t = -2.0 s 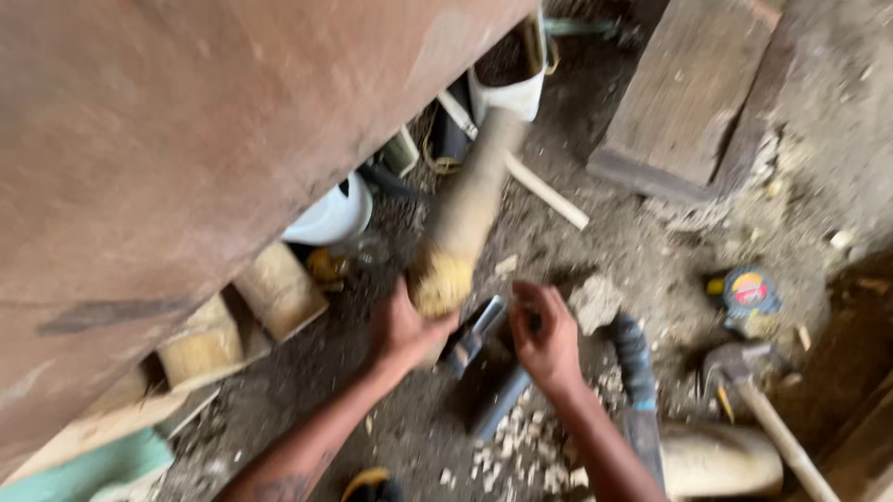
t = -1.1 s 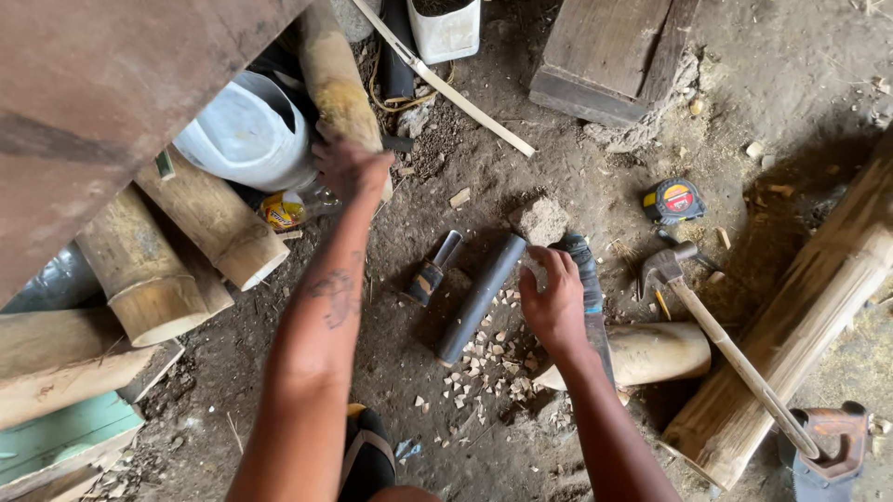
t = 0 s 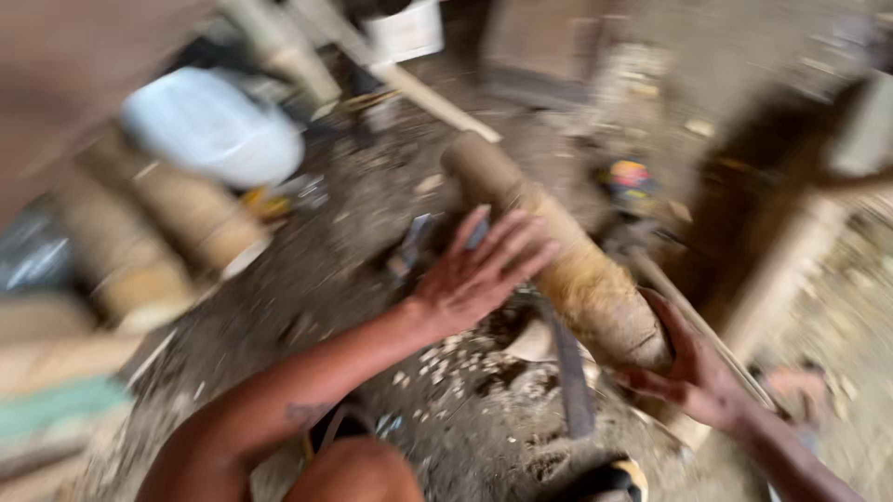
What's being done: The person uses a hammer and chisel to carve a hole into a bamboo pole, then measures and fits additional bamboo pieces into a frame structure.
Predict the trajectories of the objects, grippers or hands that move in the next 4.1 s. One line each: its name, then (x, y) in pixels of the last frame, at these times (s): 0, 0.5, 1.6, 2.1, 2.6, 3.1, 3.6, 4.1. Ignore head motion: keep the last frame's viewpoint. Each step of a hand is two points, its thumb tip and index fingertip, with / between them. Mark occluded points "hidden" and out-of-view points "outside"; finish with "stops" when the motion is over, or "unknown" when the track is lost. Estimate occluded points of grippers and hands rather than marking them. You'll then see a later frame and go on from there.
wooden club mallet with yellow band: (575, 272) (291, 367) (170, 427) (170, 427) hidden hidden hidden hidden
dark grey pipe: (352, 99) (352, 99) (312, 260) (303, 170) (296, 99) stops
short chisel with dark handle: (409, 248) (409, 248) (298, 284) (400, 298) (538, 265) (670, 261) (821, 266) (708, 315)
machete with black wrapped handle: (569, 365) (569, 365) (569, 365) (569, 365) (569, 365) (595, 334) (544, 292) (706, 155)
claw hammer with wooden handle: (677, 300) (677, 300) (677, 300) (677, 300) (677, 300) (693, 265) (854, 322) (761, 278)
left hand: (486, 273)/(536, 240) (298, 412)/(258, 366) (308, 312)/(291, 292) (411, 327)/(402, 305) (582, 318)/(567, 268) (579, 267)/(594, 257) (485, 268)/(506, 248) (680, 236)/(652, 208)
right hand: (605, 379)/(619, 280) (389, 370)/(390, 337) (381, 296)/(398, 253) (453, 105)/(479, 90) (572, 278)/(564, 271) (691, 285)/(700, 266) (828, 287)/(814, 292) (729, 249)/(740, 265)

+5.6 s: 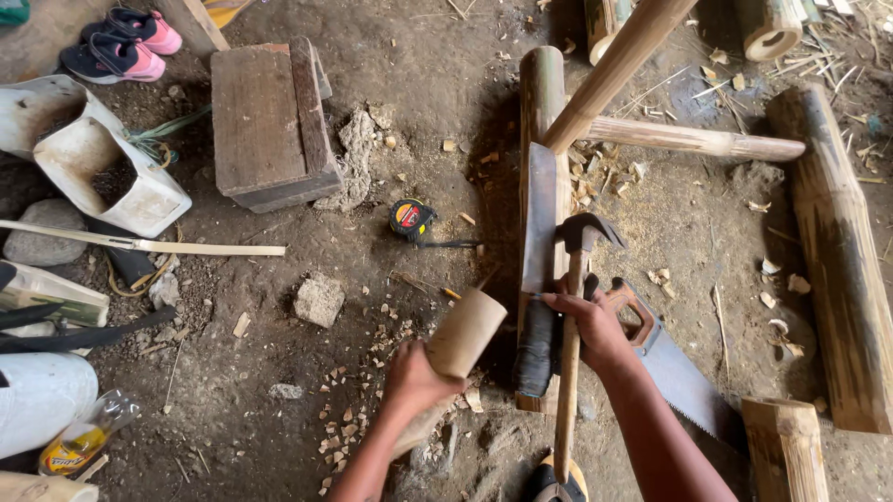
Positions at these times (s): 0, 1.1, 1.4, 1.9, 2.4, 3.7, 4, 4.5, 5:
short chisel with dark handle: (590, 287) (455, 296) (652, 428) hidden hidden (491, 240) (470, 282) (468, 357) hidden
machete with black wrapped handle: (537, 272) (396, 293) (604, 387) outside outside (437, 209) (415, 255) (415, 342) (450, 397)
claw hammer with wooden handle: (572, 328) (439, 341) (628, 464) outside outside (473, 258) (453, 305) (457, 391) (502, 444)
short flat bamboo sheath tied with string: (444, 365) (329, 358) (479, 361) outside outside stops
low wooden stool: (274, 123) (274, 123) (274, 123) (274, 123) (274, 123) (250, 141) (289, 365) (315, 398) (255, 462)
left hand: (463, 391)/(419, 344) (322, 400)/(295, 335) (478, 412)/(475, 342) outside/(632, 498) (637, 466)/(628, 467) (264, 224)/(262, 207) (238, 421)/(245, 405) (300, 364)/(280, 353) (360, 391)/(356, 376)
right hand: (548, 298)/(550, 291) (420, 309)/(425, 302) (602, 427)/(599, 422) outside outside (454, 253)/(460, 252) (437, 299)/(445, 300) (428, 362)/(437, 355) (461, 418)/(472, 414)

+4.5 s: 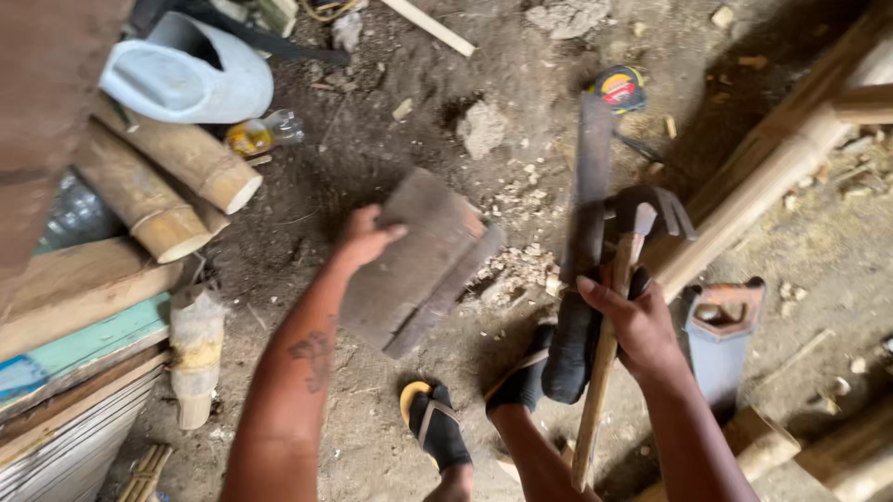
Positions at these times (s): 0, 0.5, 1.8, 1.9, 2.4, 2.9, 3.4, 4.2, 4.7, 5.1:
short chisel with dark handle: (638, 283) hidden outside outside hidden hidden hidden hidden hidden hidden
machete with black wrapped handle: (585, 248) (597, 320) outside outside outside outside stops
claw hammer with wooden handle: (614, 318) (701, 403) outside outside outside outside outside stops
low wooden stool: (414, 262) (349, 307) hidden hidden hidden hidden hidden hidden hidden hidden
hand saw with orange handle: (720, 349) (720, 349) outside outside outside outside stops
bamboo frame section with a round hole: (739, 453) (739, 453) (739, 453) (739, 453) (739, 453) (739, 453) (739, 453) (739, 453) outside outside
left hand: (400, 220)/(378, 202) (460, 269)/(458, 251) unknown
right hand: (584, 273)/(590, 267) (591, 341)/(597, 337) outside outside outside outside outside outside outside outside

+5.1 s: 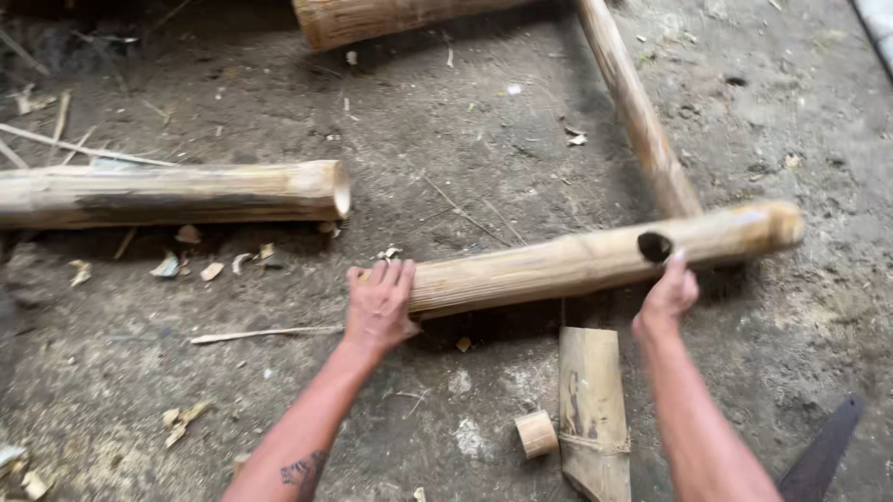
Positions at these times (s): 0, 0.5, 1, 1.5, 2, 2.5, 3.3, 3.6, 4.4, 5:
short flat bamboo sheath tied with string: (593, 416) (593, 416) (595, 479) outside outside outside stops
bamboo frame section with a round hole: (586, 262) (744, 215) (737, 277) stops
small pale bamboo offcut: (536, 434) (530, 455) (524, 476) outside outside hidden hidden hidden hidden hidden
dark-streaked bamboo post with crossbar: (147, 195) (147, 195) (147, 195) (147, 195) (147, 195) (147, 195) (147, 195) (147, 195) (119, 164) (510, 360)
left hand: (409, 328)/(406, 263) (655, 320)/(635, 304) (531, 497)/(522, 440) outside outside outside outside outside outside outside
right hand: (678, 259)/(662, 265) (675, 301)/(695, 306) (573, 474)/(637, 450) outside outside outside (71, 381)/(89, 372) (121, 230)/(102, 185) (165, 214)/(210, 159) (525, 458)/(527, 450)

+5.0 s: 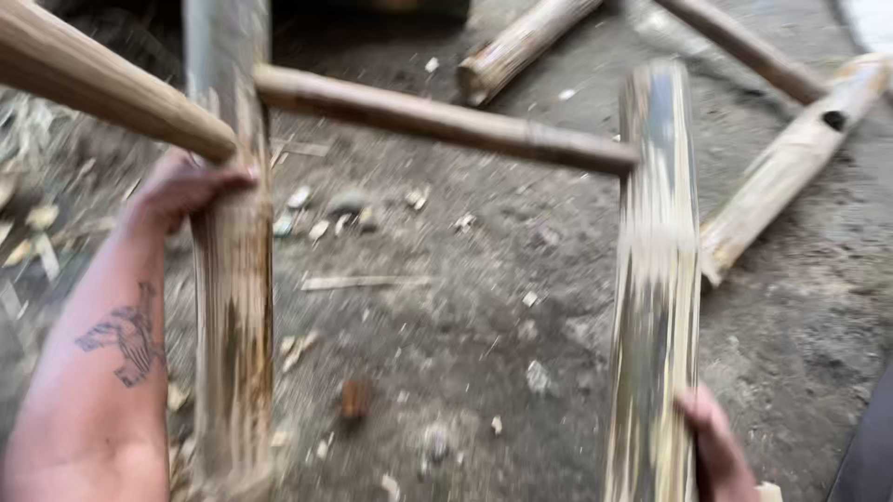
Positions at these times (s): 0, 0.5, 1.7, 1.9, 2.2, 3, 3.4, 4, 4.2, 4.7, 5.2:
thick bamboo post with long rail: (232, 223) (548, 171) (517, 170) stops
dark-streaked bamboo post with crossbar: (656, 314) outside (527, 463) (550, 480) outside outside outside outside stops
left hand: (255, 175)/(223, 155) (554, 174)/(547, 131) (466, 235)/(466, 191) outside/(501, 404) outside/(468, 487) outside outside outside outside outside outside
right hand: (680, 397)/(670, 395) (645, 480)/(627, 479) (499, 493)/outside (658, 389)/(691, 395) (642, 415)/(676, 384) outside outside outside outside outside outside

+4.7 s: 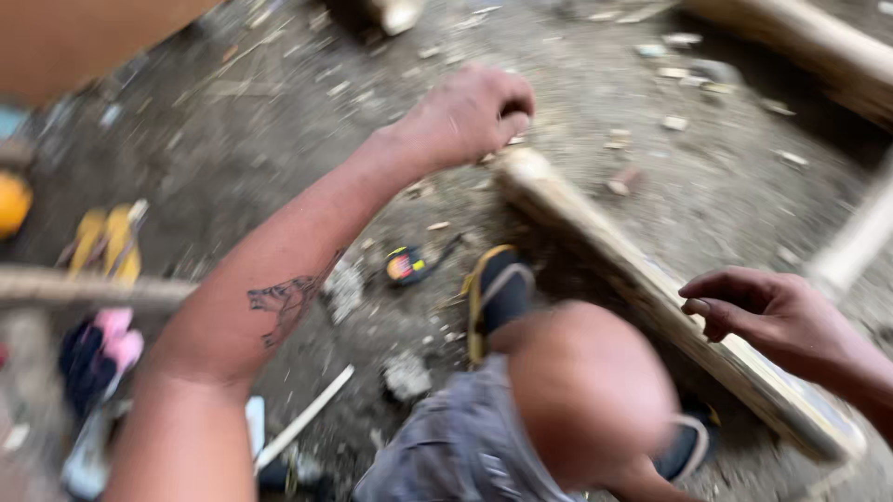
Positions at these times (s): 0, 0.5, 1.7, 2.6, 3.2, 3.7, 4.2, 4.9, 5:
black and yellow tape measure: (406, 265) (429, 216) (290, 21) (577, 312) (567, 293) (570, 279) (569, 266) stops
short yellow pencil: hidden (461, 218) hidden hidden hidden (735, 387) (715, 376) (708, 377) (707, 375)
left hand: (518, 127)/(516, 120) (441, 222)/(413, 186) outside (671, 361)/(625, 338) (636, 302)/(617, 288) (629, 282)/(600, 266) (622, 266)/(592, 260) stops
right hand: (691, 303)/(686, 296) (466, 199)/(461, 197) (349, 4)/outside (765, 428)/(752, 425) (835, 479)/(827, 480) (725, 363)/(726, 371) (708, 369)/(709, 364) (700, 366)/(705, 367) (693, 365)/(699, 367)

